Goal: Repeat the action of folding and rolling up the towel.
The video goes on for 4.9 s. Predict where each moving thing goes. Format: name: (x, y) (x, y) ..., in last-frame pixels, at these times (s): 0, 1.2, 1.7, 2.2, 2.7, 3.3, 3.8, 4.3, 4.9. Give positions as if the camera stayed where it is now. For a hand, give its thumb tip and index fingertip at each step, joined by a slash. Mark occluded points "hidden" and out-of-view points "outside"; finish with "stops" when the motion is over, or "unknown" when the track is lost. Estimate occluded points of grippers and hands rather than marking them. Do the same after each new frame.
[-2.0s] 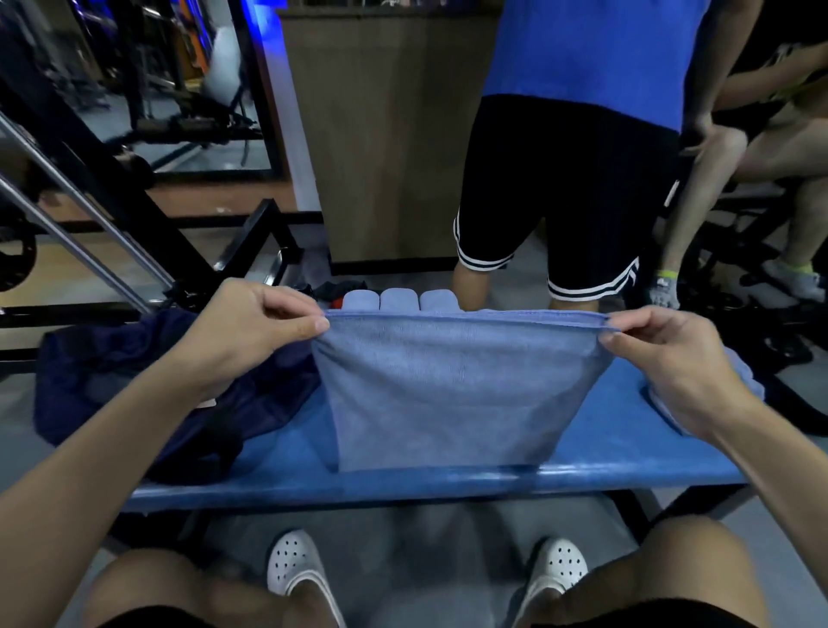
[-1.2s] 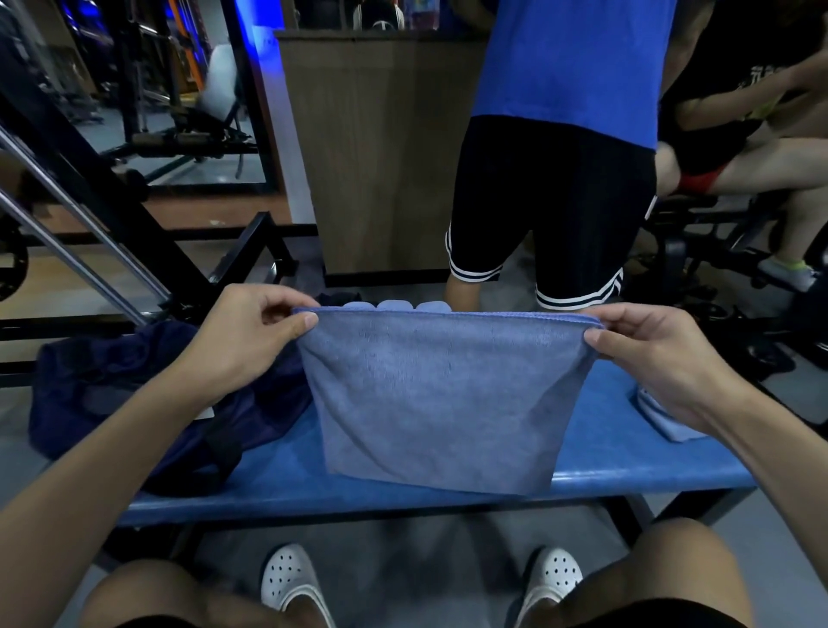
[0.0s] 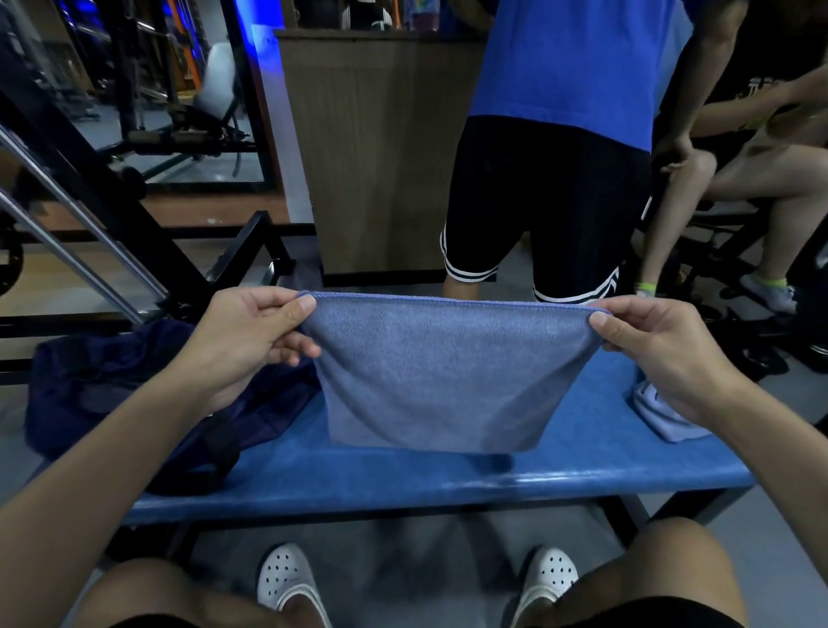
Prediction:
light blue towel: (442, 372) (430, 441) (433, 455) (431, 452) (430, 449) stops
left hand: (312, 301)/(318, 310) (309, 462)/(314, 458) (329, 440)/(334, 445) (346, 412)/(345, 424) (349, 403)/(347, 418) (349, 402)/(346, 418) (401, 443)/(402, 422) (412, 444)/(403, 409) (394, 439)/(393, 407)
right hand: (585, 317)/(579, 317) (559, 455)/(559, 463) (541, 441)/(543, 455) (511, 414)/(509, 424) (507, 405)/(512, 417) (506, 401)/(513, 414) (462, 437)/(469, 418) (460, 437)/(467, 412) (471, 433)/(476, 411)

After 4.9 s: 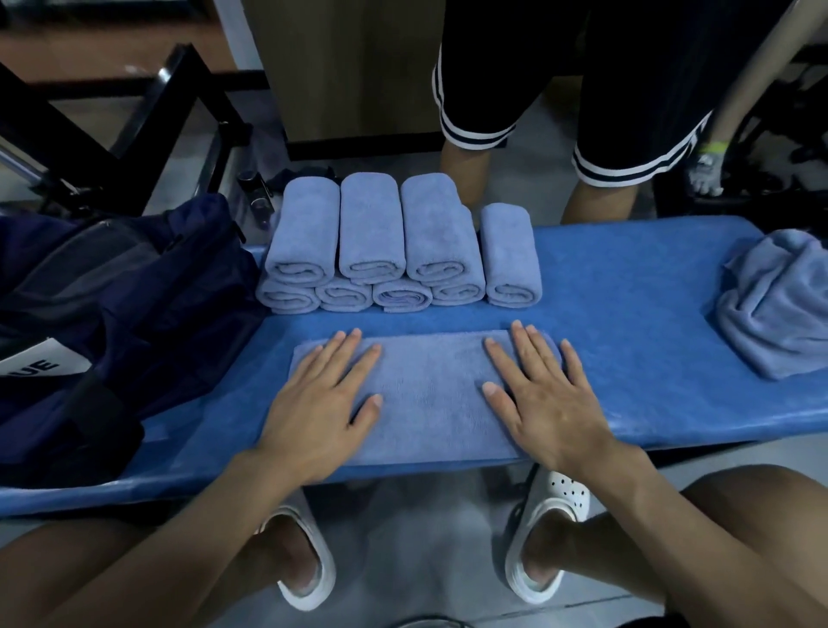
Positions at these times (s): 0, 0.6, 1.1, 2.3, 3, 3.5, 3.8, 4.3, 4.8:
light blue towel: (430, 396) (437, 418) (420, 407) (396, 410) (404, 402) (404, 418) stops
left hand: (376, 393)/(374, 341) (424, 408)/(439, 357) (404, 423)/(390, 389) (344, 360)/(329, 364) (347, 336)/(347, 332) (342, 372)/(345, 361) (342, 382)/(340, 374) (340, 389)/(331, 386) (359, 377)/(342, 377)
right hand: (489, 380)/(494, 342) (502, 401)/(516, 393) (449, 389)/(454, 364) (422, 346)/(443, 342) (447, 328)/(451, 325) (453, 371)/(450, 364) (443, 384)/(436, 363) (441, 388)/(447, 379) (434, 375)/(453, 366)

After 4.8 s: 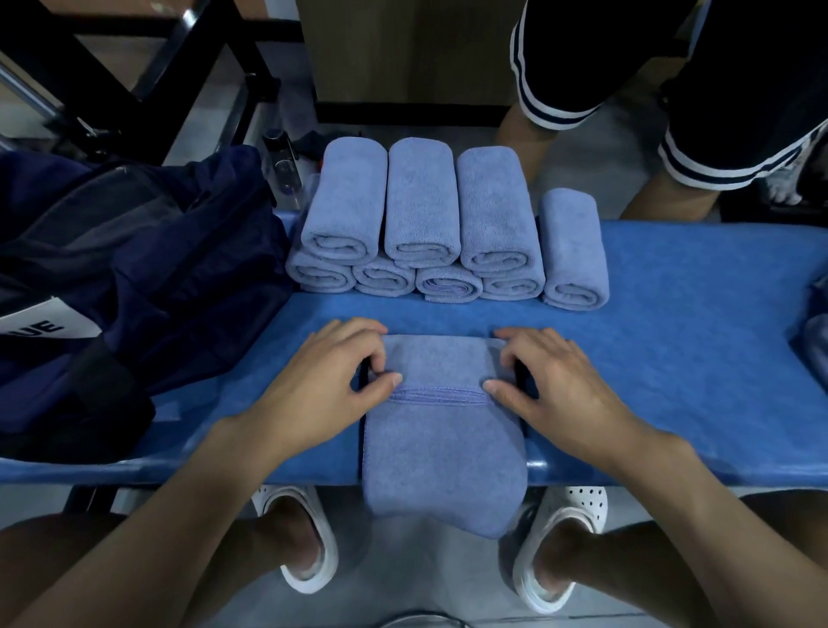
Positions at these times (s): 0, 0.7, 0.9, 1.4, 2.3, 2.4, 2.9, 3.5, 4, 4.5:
light blue towel: (444, 427) (446, 421) (445, 417) (444, 434) (447, 380) (449, 387) (455, 415) (523, 324) (594, 232) (561, 196)
left hand: (399, 375)/(379, 371) (401, 362)/(394, 327) (401, 358)/(399, 334) (414, 402)/(407, 372) (410, 384)/(398, 345) (420, 411)/(396, 365) (433, 449)/(430, 373) (497, 312)/(495, 278) (608, 165)/(573, 189) (518, 186)/(511, 166)
right hand: (484, 381)/(504, 372) (486, 368)/(493, 327) (488, 368)/(500, 339) (492, 400)/(496, 379) (479, 391)/(493, 342) (478, 399)/(499, 364) (479, 444)/(472, 356) (549, 381)/(566, 352) (601, 228)/(633, 175) (552, 177)/(582, 178)

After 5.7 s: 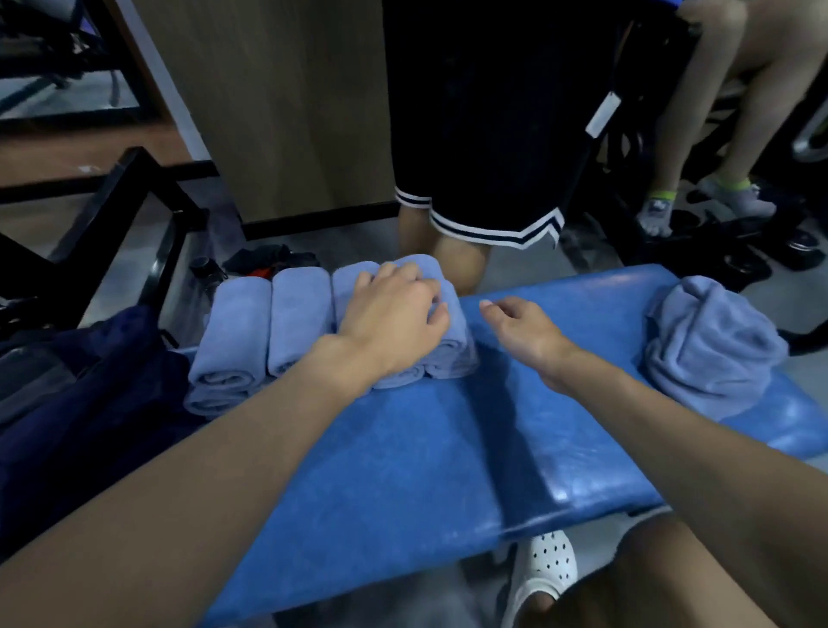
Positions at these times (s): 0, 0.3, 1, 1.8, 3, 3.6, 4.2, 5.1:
light blue towel: (712, 346) (702, 328) (611, 356) (506, 400) (394, 444) (398, 439) (377, 442) (363, 455)
left hand: (441, 303)/(434, 303) (585, 324)/(580, 329) (613, 359)/(616, 351) (474, 398)/(481, 381) (353, 443)/(349, 445) (350, 391)/(334, 428) (299, 391)/(286, 428) (258, 413)/(240, 456)
right hand: (483, 300)/(480, 316) (656, 346)/(654, 347) (659, 358)/(659, 363) (529, 340)/(531, 346) (496, 444)/(511, 456) (516, 412)/(516, 392) (485, 444)/(498, 460) (452, 436)/(458, 413)

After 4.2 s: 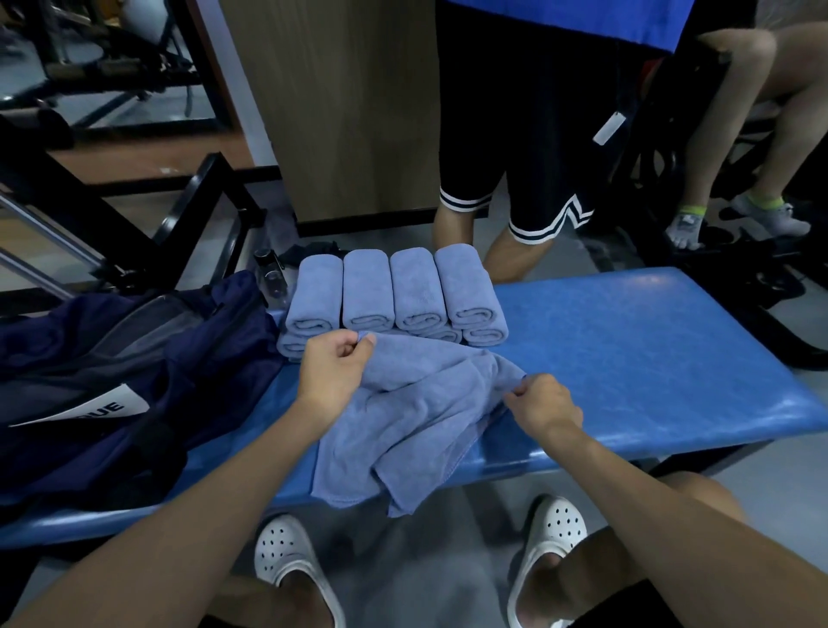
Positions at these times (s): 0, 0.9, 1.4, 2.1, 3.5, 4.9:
light blue towel: (411, 412) (390, 423) (401, 404) (409, 340) (394, 354) (395, 364)
left hand: (371, 332)/(358, 361) (342, 343)/(327, 375) (315, 317)/(306, 348) (261, 249)/(269, 280) (260, 269)/(275, 266) (234, 281)/(243, 253)
right hand: (509, 395)/(518, 406) (482, 387)/(488, 369) (520, 357)/(506, 350) (573, 276)/(548, 268) (546, 301)/(541, 298) (552, 277)/(542, 269)

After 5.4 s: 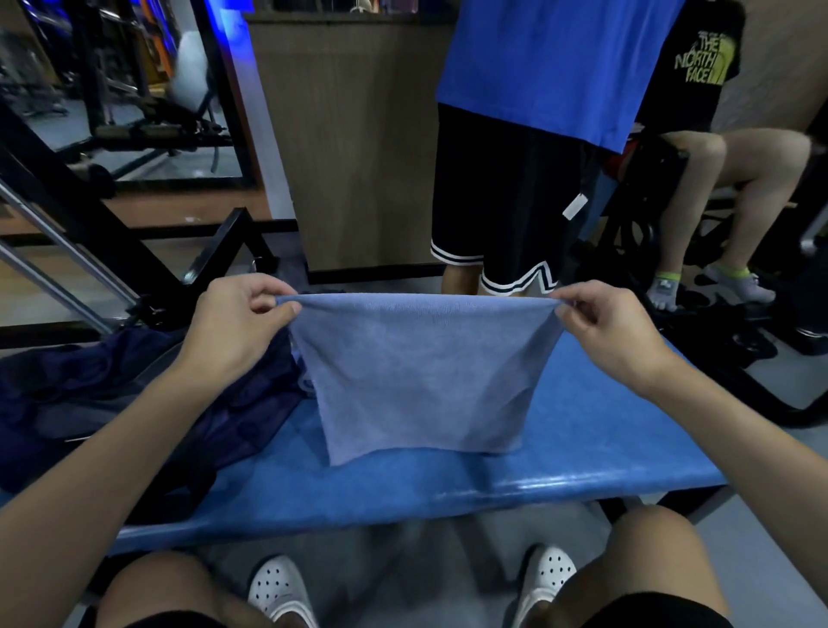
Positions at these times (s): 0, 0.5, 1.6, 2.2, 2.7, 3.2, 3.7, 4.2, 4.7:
light blue towel: (420, 372) (456, 380) (433, 465) (426, 472) (426, 462) (429, 470) (431, 473) (433, 473) (432, 464)
left hand: (297, 305)/(300, 301) (318, 311)/(319, 314) (346, 464)/(339, 491) (356, 421)/(347, 414) (355, 411)/(353, 408) (356, 435)/(356, 435) (358, 434)/(364, 430) (352, 434)/(362, 430) (349, 426)/(352, 425)
right hand: (558, 305)/(548, 301) (595, 296)/(592, 309) (525, 467)/(534, 489) (499, 420)/(506, 417) (508, 419)/(500, 409) (512, 433)/(510, 424) (519, 434)/(510, 428) (520, 430)/(523, 432) (520, 423)/(518, 416)

